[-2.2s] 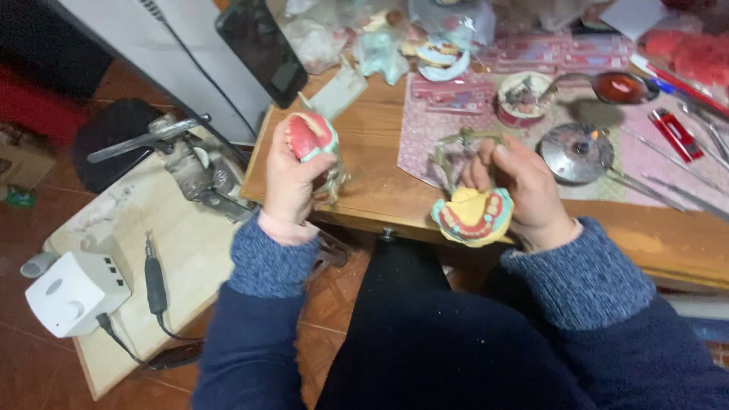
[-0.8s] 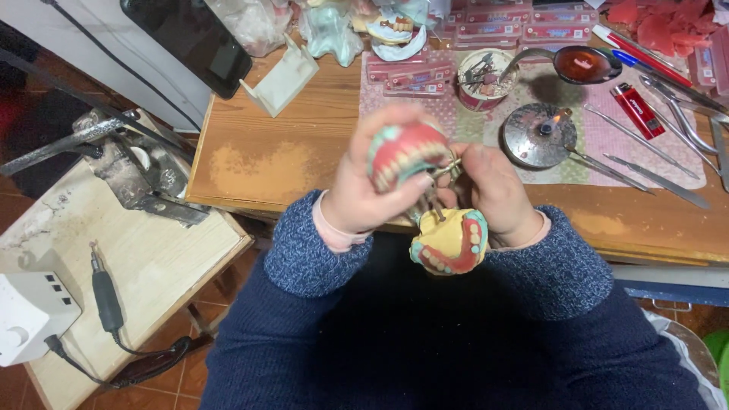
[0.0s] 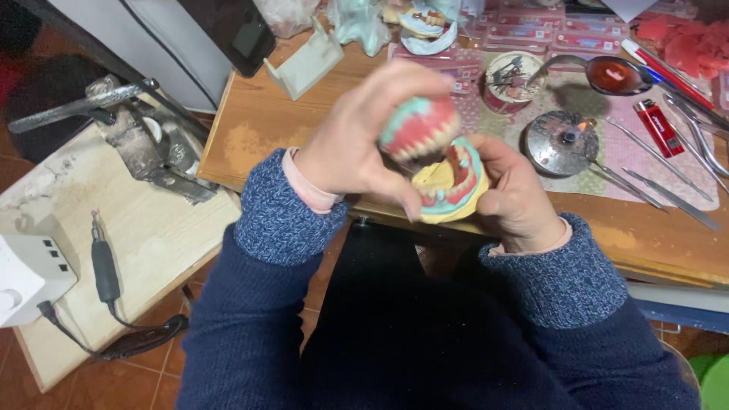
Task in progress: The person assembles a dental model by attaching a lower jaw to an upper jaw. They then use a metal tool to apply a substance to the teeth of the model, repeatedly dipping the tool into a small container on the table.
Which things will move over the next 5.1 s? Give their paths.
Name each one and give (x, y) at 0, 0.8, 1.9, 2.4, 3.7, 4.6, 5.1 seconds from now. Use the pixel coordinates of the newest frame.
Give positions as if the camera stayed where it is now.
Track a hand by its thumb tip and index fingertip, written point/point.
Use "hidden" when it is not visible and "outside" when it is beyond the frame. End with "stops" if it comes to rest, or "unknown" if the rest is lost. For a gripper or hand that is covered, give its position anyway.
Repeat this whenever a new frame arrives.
upper jaw dental model: (419, 128) (447, 145) (447, 159) (433, 121) (437, 127) (435, 128) (403, 118)
lower jaw dental model: (449, 184) (451, 180) (455, 195) (434, 177) (433, 179) (434, 179) (432, 190)
left hand: (421, 206)/(426, 77) (444, 198)/(470, 109) (442, 214)/(477, 116) (423, 143)/(435, 87) (435, 154)/(439, 94) (429, 150)/(436, 95) (380, 127)/(415, 85)
right hand: (486, 201)/(455, 143) (496, 185)/(460, 136) (446, 215)/(446, 137) (440, 202)/(456, 153) (442, 196)/(445, 181) (439, 202)/(443, 185) (433, 236)/(466, 130)

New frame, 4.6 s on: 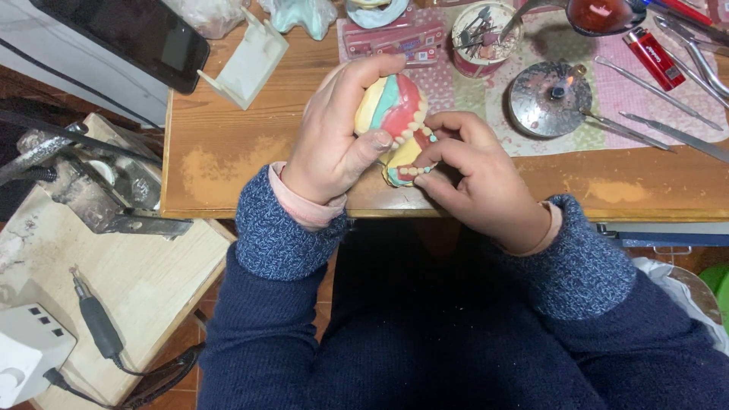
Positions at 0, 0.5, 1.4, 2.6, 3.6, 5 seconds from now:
upper jaw dental model: (391, 108) (351, 106) (430, 147) (101, 310) (478, 78) (478, 71)
lower jaw dental model: (409, 159) (408, 173) (430, 185) (169, 319) (493, 115) (502, 109)
metal wax spatula: (625, 131) (625, 131) (625, 131) (625, 131) (667, 105) (657, 85)
left hand: (386, 139)/(386, 66) (321, 127)/(359, 60) (440, 202)/(443, 108) (225, 366)/(46, 304) (504, 150)/(485, 40) (480, 148)/(459, 58)
right hand: (419, 182)/(420, 164) (421, 220)/(431, 99) (420, 221)/(453, 95) (245, 277)/(208, 226) (655, 128)/(653, 130) (678, 77)/(641, 70)

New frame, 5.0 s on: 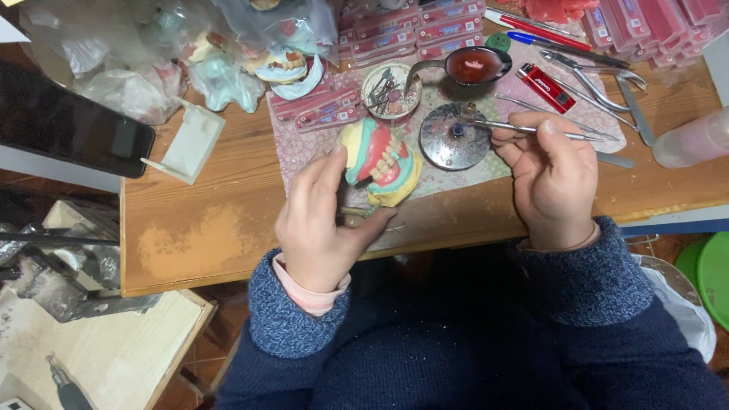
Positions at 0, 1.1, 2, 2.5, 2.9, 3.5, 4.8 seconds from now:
metal wax spatula: (535, 131) (546, 122) (462, 194) (457, 208) (532, 148) (533, 145) (472, 217)
left hand: (389, 209)/(340, 145) (383, 209)/(347, 166) (379, 214)/(356, 171) (380, 213)/(351, 170) (379, 212)/(352, 169) (384, 211)/(352, 166) (378, 212)/(356, 175)
right hand: (549, 123)/(520, 120) (573, 109)/(546, 114) (491, 194)/(467, 191) (473, 209)/(461, 201) (532, 134)/(518, 129) (532, 133)/(517, 130) (477, 222)/(460, 207)

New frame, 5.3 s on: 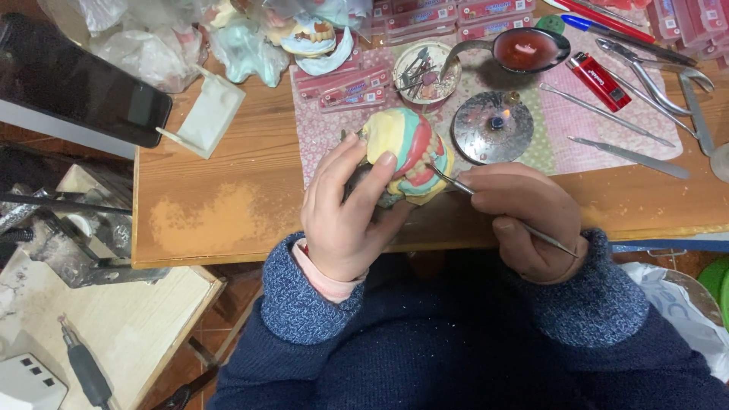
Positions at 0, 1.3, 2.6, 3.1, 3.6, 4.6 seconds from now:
metal wax spatula: (501, 211) (489, 219) (604, 99) (583, 125) (499, 198) (496, 203)
left hand: (402, 202)/(390, 156) (399, 201)/(385, 153) (401, 206)/(374, 154) stops
right hand: (499, 216)/(480, 201) (470, 231)/(468, 202) (617, 82)/(581, 87) (621, 107)/(571, 118) (517, 204)/(487, 195) (502, 213)/(479, 195)

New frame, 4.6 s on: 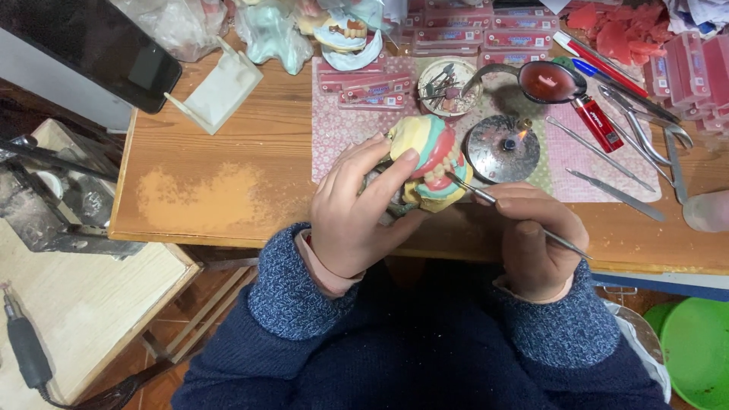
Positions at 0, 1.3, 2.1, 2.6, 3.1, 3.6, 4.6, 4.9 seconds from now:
metal wax spatula: (517, 216) (521, 224) (638, 129) (535, 191) (523, 197) (529, 203) (529, 210) (530, 212)
right hand: (525, 226)/(500, 207) (532, 230)/(509, 213) (656, 114)/(614, 113) (569, 185)/(534, 184) (549, 202)/(514, 193) (546, 209)/(518, 201) (541, 216)/(516, 208) (539, 214)/(514, 209)

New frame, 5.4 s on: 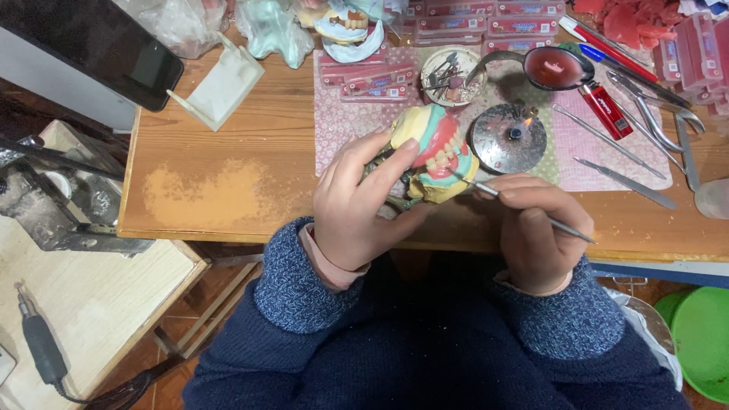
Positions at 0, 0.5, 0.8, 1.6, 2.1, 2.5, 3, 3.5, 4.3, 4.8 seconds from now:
metal wax spatula: (524, 207) (528, 207) (525, 204) (588, 153) (591, 152) (593, 153) (524, 192) (524, 201) (631, 112) (562, 174)
right hand: (531, 212)/(507, 203) (537, 209)/(513, 204) (539, 210)/(512, 202) (625, 142)/(581, 144) (624, 140)/(581, 143) (626, 143)/(583, 144) (547, 196)/(513, 192) (541, 207)/(512, 201) (652, 101)/(615, 102) (598, 163)/(558, 165)

